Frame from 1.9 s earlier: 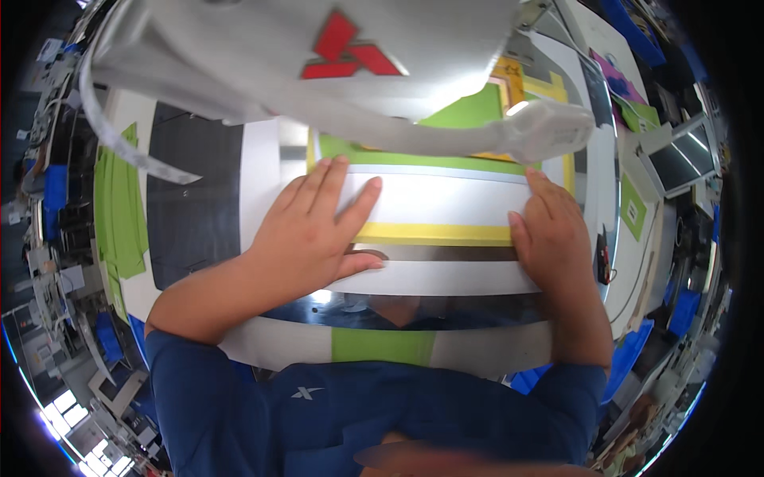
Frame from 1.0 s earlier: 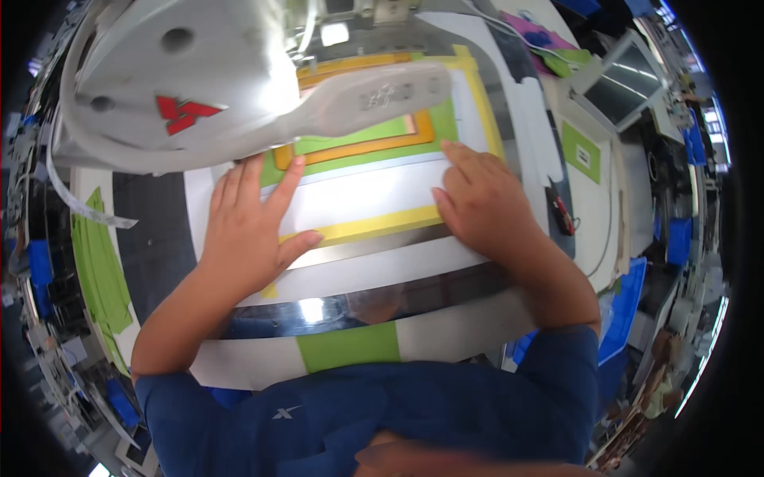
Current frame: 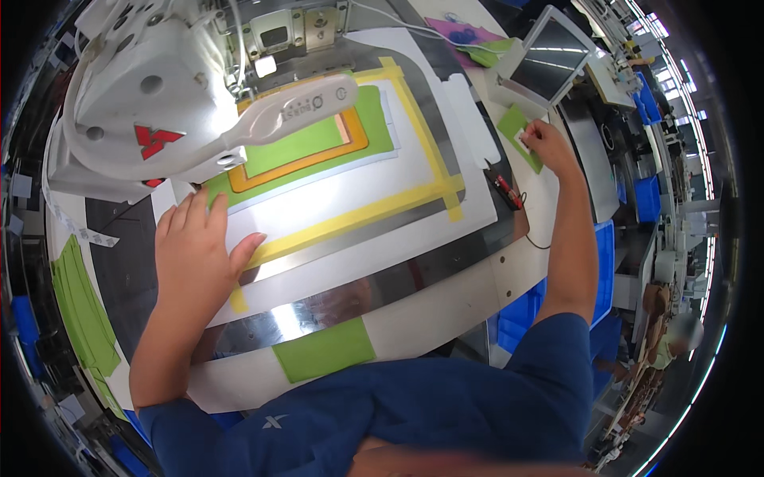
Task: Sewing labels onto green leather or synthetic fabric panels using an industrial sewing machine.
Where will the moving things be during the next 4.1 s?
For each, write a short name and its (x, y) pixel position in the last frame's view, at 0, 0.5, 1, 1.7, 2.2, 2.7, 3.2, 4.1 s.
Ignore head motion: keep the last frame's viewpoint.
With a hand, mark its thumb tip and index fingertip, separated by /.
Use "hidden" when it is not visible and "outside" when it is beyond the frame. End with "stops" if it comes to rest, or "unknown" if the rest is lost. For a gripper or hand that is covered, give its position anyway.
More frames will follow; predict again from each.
large green fabric panel: (292, 148) (292, 148) (292, 148) (292, 148) (292, 148) (292, 148) (292, 148) (238, 199)
small green piece with white label: (522, 137) (361, 132) (273, 162) (273, 155) (266, 163) (274, 157) (285, 155) (290, 147)
left hand: (249, 241)/(220, 190) (276, 235)/(247, 181) (263, 228)/(235, 178) (263, 231)/(243, 178) (256, 230)/(243, 177) (260, 233)/(247, 178) (266, 238)/(243, 175) (349, 245)/(321, 180)
right hand: (522, 138)/(528, 141) (368, 113)/(364, 100) (298, 136)/(278, 121) (264, 136)/(262, 134) (258, 155)/(241, 155) (254, 131)/(247, 129) (259, 129)/(239, 130) (286, 133)/(284, 126)

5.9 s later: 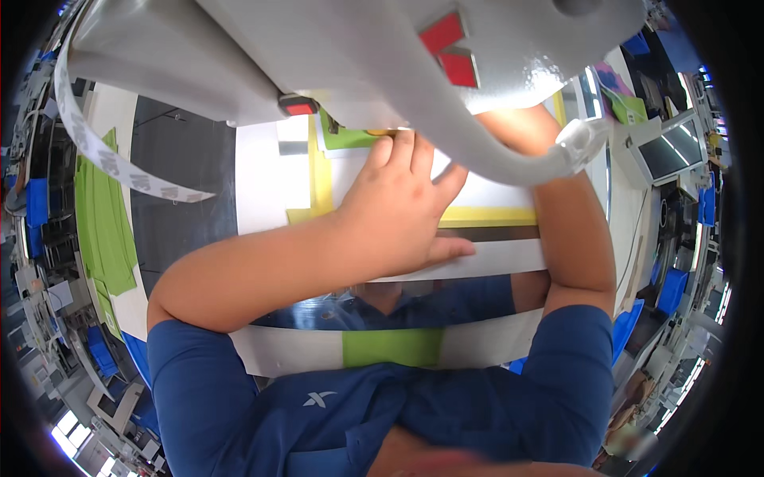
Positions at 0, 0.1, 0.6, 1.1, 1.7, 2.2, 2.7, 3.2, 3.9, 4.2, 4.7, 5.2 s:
large green fabric panel: (349, 138) (348, 141) (350, 161) (346, 169) (464, 209) (522, 209) (522, 209) (522, 209) (522, 209) (522, 209) (522, 209) (474, 211)
small green piece with white label: hidden hidden (419, 150) (432, 162) (464, 181) (435, 166) (467, 164) (469, 171) (421, 134) (440, 164) (438, 152) (436, 161)
left hand: (465, 248)/(463, 155) (463, 254)/(462, 162) (457, 297)/(464, 208) (453, 309)/(467, 227) (428, 257)/(443, 177) (424, 244)/(441, 164) (464, 200)/(475, 133) (462, 207)/(479, 141) (464, 228)/(477, 156) (416, 231)/(414, 162) (405, 232)/(405, 155) (407, 233)/(400, 163)
right hand: (443, 98)/(435, 81) (444, 103)/(444, 87) (439, 119)/(440, 111) (445, 145)/(434, 134) (508, 161)/(507, 143) (500, 165)/(503, 154) (515, 142)/(516, 135) (517, 146)/(518, 140) (492, 188)/(495, 174) (502, 186)/(502, 188) (501, 177)/(503, 176) (498, 182)/(488, 149)

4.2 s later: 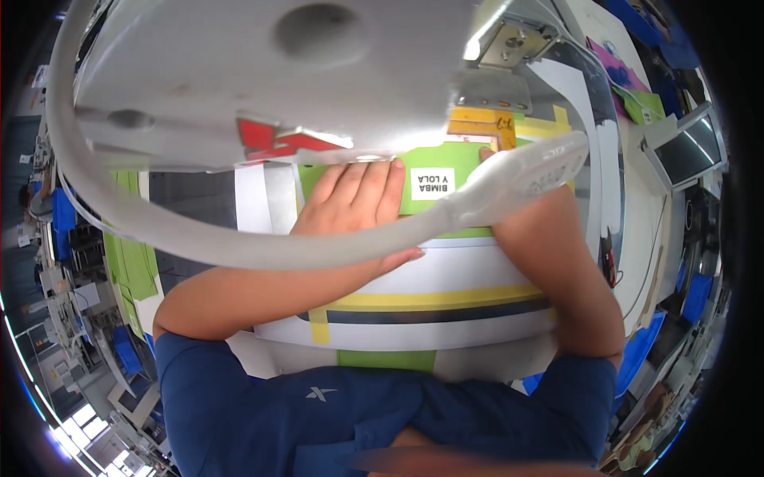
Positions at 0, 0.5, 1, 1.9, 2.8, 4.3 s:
large green fabric panel: (442, 233) (442, 233) (471, 228) (417, 229) (376, 229) (368, 230)
small green piece with white label: (432, 181) (429, 170) (429, 178) (410, 171) (359, 183) (347, 189)
left hand: (409, 249)/(403, 182) (400, 250)/(395, 175) (401, 252)/(390, 184) (386, 247)/(384, 177) (350, 213)/(343, 161) (355, 199)/(359, 160)
right hand: (499, 201)/(499, 202) (497, 192)/(499, 190) (497, 196)/(485, 162) (473, 187)/(458, 157) (420, 191)/(413, 158) (430, 202)/(398, 165)

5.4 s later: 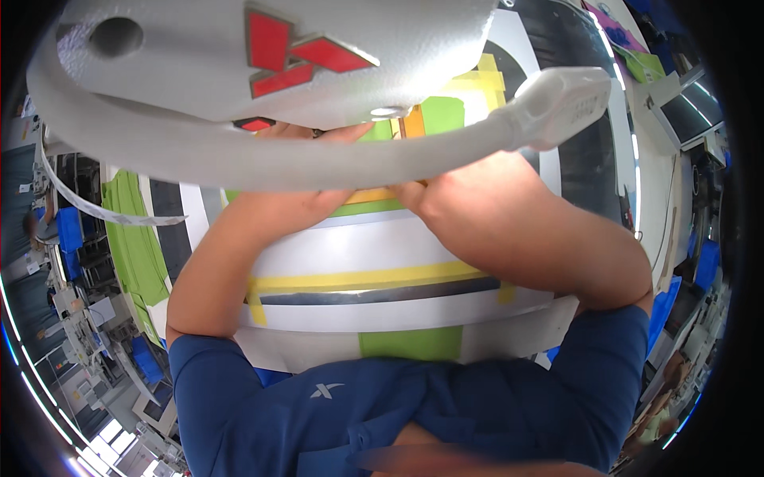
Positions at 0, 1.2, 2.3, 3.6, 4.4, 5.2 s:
large green fabric panel: (364, 207) hidden (423, 90) (318, 124) (217, 229) (224, 373)
small green piece with white label: (376, 132) hidden (344, 131) (328, 110) (200, 221) (218, 369)
left hand: (356, 170)/(359, 122) (325, 127)/(308, 97) (309, 128)/(306, 116) (224, 149)/(216, 136) (191, 222)/(190, 229) (197, 379)/(203, 383)
right hand: (447, 206)/(421, 186) (443, 205)/(419, 187) (443, 186)/(425, 150) (443, 239)/(438, 205) (451, 218)/(456, 197) (470, 186)/(470, 174)

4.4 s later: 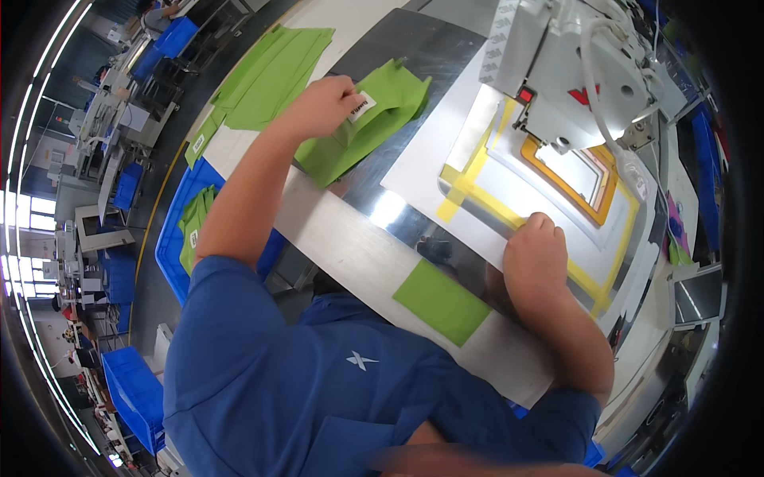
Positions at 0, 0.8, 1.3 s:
large green fabric panel: (364, 125) (206, 238) hidden
small green piece with white label: (359, 109) (204, 230) hidden
left hand: (356, 102)/(344, 106) (180, 220)/(179, 228) (397, 190)/(405, 176)
right hand: (518, 253)/(527, 245) (544, 241)/(546, 236) (534, 255)/(539, 243)

